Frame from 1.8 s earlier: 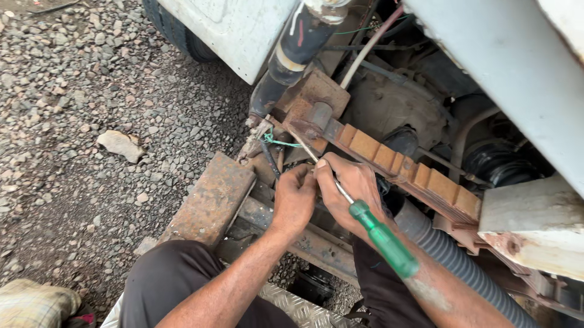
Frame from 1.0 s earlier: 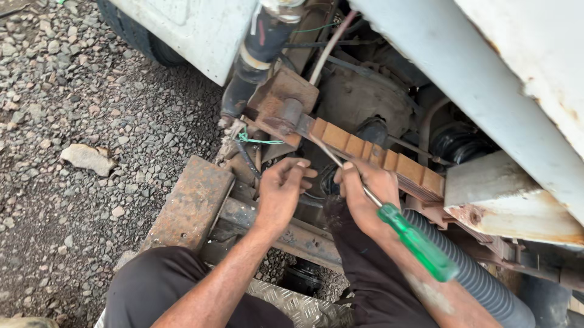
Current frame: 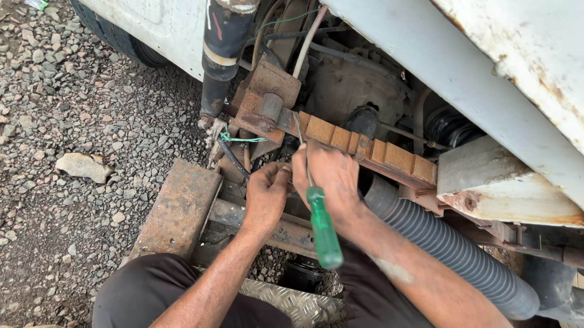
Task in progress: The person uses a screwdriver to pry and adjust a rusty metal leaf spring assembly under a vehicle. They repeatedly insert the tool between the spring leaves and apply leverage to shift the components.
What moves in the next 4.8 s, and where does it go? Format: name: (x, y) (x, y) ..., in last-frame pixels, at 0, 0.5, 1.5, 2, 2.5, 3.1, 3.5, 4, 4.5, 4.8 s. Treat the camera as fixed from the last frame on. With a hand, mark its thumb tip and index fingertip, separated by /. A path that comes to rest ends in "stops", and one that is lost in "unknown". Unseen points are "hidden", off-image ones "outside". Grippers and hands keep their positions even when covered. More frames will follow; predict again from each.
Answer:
green-handled screwdriver: (315, 193) (319, 197) (320, 194) (345, 213) (317, 192) (268, 207) (280, 221) (287, 224) (291, 206) (290, 216)
left hand: (286, 169)/(296, 173) (282, 167)/(294, 170) (283, 170)/(295, 175) (288, 173)/(292, 164) (304, 207)/(294, 174) (284, 212)/(282, 215) (304, 232)/(292, 232) (316, 231)/(302, 234) (317, 220)/(305, 225) (316, 229)/(302, 236)
right hand: (300, 155)/(310, 165) (302, 151)/(309, 161) (301, 150)/(306, 162) (323, 166)/(328, 178) (303, 158)/(309, 163) (290, 168)/(305, 152) (269, 183)/(283, 180) (272, 181)/(278, 178) (274, 173)/(280, 170) (271, 179)/(283, 180)

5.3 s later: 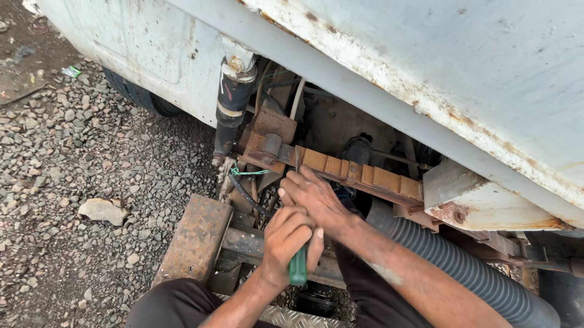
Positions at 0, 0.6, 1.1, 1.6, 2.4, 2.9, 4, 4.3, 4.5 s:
green-handled screwdriver: (297, 226) (292, 245) (279, 218) (274, 238) (287, 240) (312, 255) (345, 251) (371, 234) (371, 221)
left hand: (319, 235)/(310, 242) (315, 250)/(305, 258) (297, 224)/(290, 233) (294, 237)/(287, 246) (308, 240)/(298, 248) (330, 272)/(332, 254) (312, 220)/(312, 196) (315, 224)/(314, 199) (308, 219)/(306, 199)
right hand: (282, 200)/(290, 200) (276, 210)/(287, 213) (273, 193)/(274, 189) (271, 204)/(272, 197) (292, 223)/(272, 188) (334, 277)/(331, 258) (348, 263)/(350, 241) (380, 247)/(372, 228) (378, 234)/(374, 218)

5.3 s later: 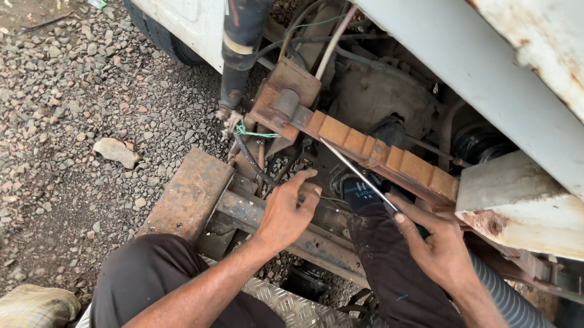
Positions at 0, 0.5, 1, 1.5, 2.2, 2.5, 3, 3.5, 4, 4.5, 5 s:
green-handled screwdriver: (392, 208) (388, 203) (340, 215) (341, 229) (334, 222) (330, 226) (320, 217) (313, 215) (311, 209) (286, 218) (274, 207)
left hand: (314, 194)/(314, 172) (303, 190)/(304, 166) (304, 191)/(306, 178) (310, 187)/(315, 177) (314, 184)/(317, 173) (311, 185)/(315, 180) (300, 174)/(301, 179) (300, 175)/(299, 180) (294, 172)/(295, 176) (281, 175)/(287, 184) (267, 165)/(279, 182)
right hand: (395, 218)/(389, 196) (391, 214)/(385, 194) (347, 226)/(343, 204) (342, 250)/(343, 219) (333, 237)/(333, 205) (329, 240)/(331, 209) (319, 231)/(318, 198) (311, 225)/(310, 192) (307, 224)/(307, 193) (294, 230)/(291, 206) (280, 228)/(280, 207)

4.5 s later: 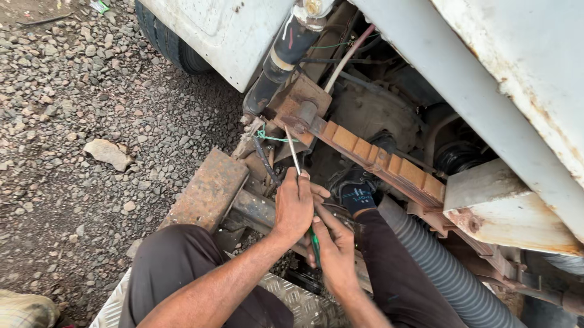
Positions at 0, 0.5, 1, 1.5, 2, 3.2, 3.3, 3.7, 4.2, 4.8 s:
green-handled screwdriver: (308, 211) (296, 202) (294, 203) (292, 203) (307, 210) (334, 189) (328, 182) (335, 182) (332, 189) (341, 214)
left hand: (305, 174)/(308, 182) (294, 164)/(302, 180) (292, 161)/(299, 179) (287, 160)/(295, 176) (291, 159)/(298, 179) (283, 154)/(302, 171) (285, 155)/(302, 171) (283, 156)/(301, 174) (284, 159)/(301, 174) (273, 159)/(288, 176)
right hand: (315, 222)/(311, 202) (301, 221)/(299, 203) (298, 223)/(297, 205) (295, 219)/(294, 202) (311, 240)/(322, 218) (355, 192)/(344, 187) (354, 192)/(342, 188) (358, 193)/(345, 188) (357, 197)/(343, 191) (367, 221)/(353, 215)

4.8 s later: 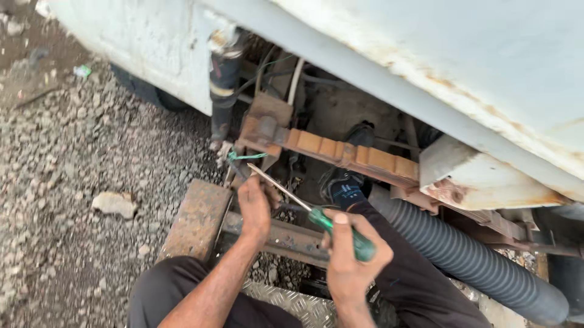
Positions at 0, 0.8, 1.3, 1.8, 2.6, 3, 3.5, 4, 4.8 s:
green-handled screwdriver: (315, 213) (331, 229) (326, 236) (330, 258) (308, 246) (309, 229) (309, 239) (316, 225) (314, 235)
left hand: (253, 176)/(272, 188) (300, 221)/(299, 197) (337, 236)/(337, 220) (341, 232)/(348, 224) (344, 211)/(338, 214) (338, 203)/(338, 200) (340, 204)/(332, 204) (343, 208)/(335, 204) (337, 206)/(331, 208)
right hand: (339, 214)/(328, 211) (330, 249)/(340, 225) (333, 262)/(317, 263) (336, 270)/(314, 277) (307, 256)/(288, 265) (309, 247)/(296, 249) (313, 243)/(292, 251) (320, 238)/(302, 246) (315, 245)/(297, 260)

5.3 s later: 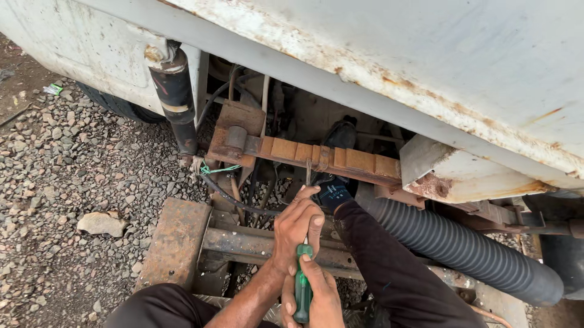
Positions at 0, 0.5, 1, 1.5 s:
green-handled screwdriver: (305, 248) (309, 241) (299, 238) (291, 216)
left hand: (322, 208)/(319, 215) (327, 206)/(320, 208) (316, 200)/(309, 204) (314, 181)/(306, 183)
right hand: (309, 251)/(291, 268) (314, 247)/(296, 263) (296, 277)/(311, 243) (281, 247)/(281, 235)

